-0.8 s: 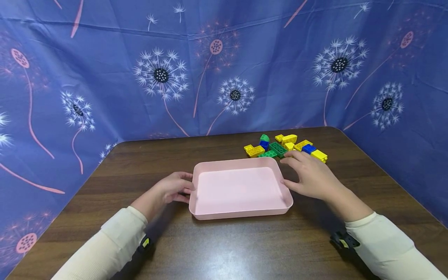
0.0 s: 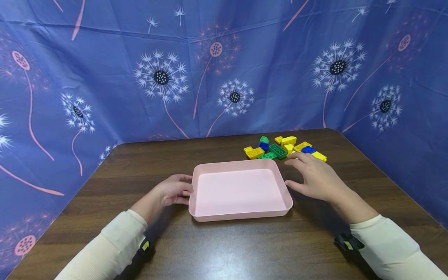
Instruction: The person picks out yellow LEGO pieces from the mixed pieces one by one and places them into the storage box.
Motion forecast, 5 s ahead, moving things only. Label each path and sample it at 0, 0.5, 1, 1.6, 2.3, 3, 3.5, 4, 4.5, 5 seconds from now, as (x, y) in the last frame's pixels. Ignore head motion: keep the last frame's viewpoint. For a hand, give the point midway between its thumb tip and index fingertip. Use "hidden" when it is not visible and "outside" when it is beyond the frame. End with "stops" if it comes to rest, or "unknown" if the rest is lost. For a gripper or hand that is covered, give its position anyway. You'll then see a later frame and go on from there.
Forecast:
yellow sloped LEGO brick: hidden (300, 162) (300, 162) (300, 162) (299, 160) (299, 160) (297, 160) (296, 160) (285, 159) (273, 156)
right hand: (291, 175) (298, 172) (303, 166) (302, 160) (303, 163) (303, 163) (302, 164) (300, 163) (288, 162) (276, 160)

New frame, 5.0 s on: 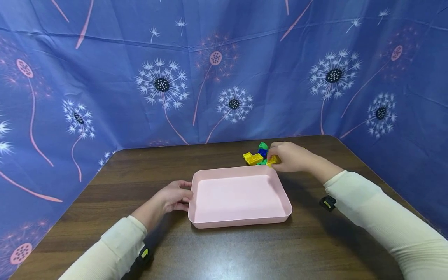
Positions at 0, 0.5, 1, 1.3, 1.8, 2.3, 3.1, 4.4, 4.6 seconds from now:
yellow sloped LEGO brick: (272, 161) (257, 161) (242, 162) (233, 167) (230, 179) (230, 185) stops
right hand: (275, 165) (261, 165) (245, 166) (236, 172) (233, 183) (234, 188) (238, 176) (264, 155) (263, 155)

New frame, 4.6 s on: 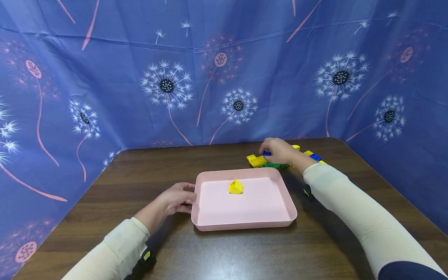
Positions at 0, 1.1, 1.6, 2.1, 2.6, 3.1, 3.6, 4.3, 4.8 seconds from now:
long flat yellow LEGO plate: (258, 162) (258, 162) (262, 154) (267, 155) (263, 161) (249, 166) (235, 174) (218, 195) (217, 207)
right hand: (267, 157) (262, 163) (266, 156) (270, 157) (265, 163) (253, 170) (238, 179) (221, 198) (222, 210)

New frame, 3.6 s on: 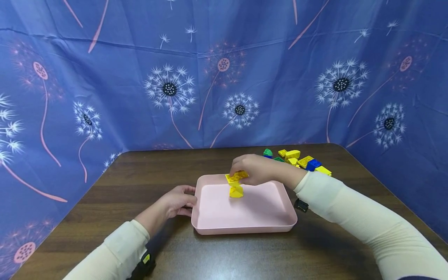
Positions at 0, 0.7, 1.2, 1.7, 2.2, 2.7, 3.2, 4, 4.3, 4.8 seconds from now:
long flat yellow LEGO plate: (237, 177) (219, 198) (217, 210) stops
right hand: (239, 183) (222, 201) (222, 213) (222, 214) (229, 205) (239, 198) (251, 196) (270, 190) (282, 184) (299, 181)

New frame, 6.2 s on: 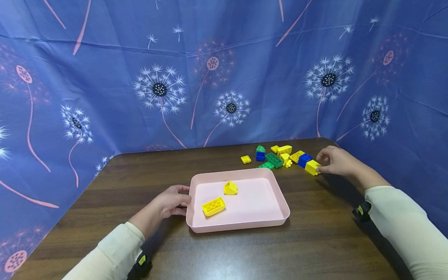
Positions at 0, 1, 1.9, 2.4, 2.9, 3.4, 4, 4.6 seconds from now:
yellow cube LEGO brick: (313, 168) (313, 167) (309, 166) (295, 161) (277, 160) (261, 162) (246, 168) (247, 183)
right hand: (323, 167) (319, 167) (316, 166) (301, 160) (281, 159) (265, 163) (250, 168) (249, 185)

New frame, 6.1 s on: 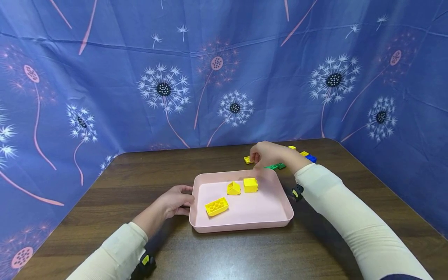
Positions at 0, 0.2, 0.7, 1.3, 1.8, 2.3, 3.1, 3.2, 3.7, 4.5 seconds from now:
small square yellow LEGO plate: (248, 159) (248, 159) (248, 159) (248, 159) (247, 160) (249, 157) (248, 151) (248, 151) (250, 155) (249, 172)
right hand: (258, 167) (259, 162) (258, 152) (248, 155) (251, 162) (252, 157) (250, 155) (249, 154) (251, 158) (250, 179)

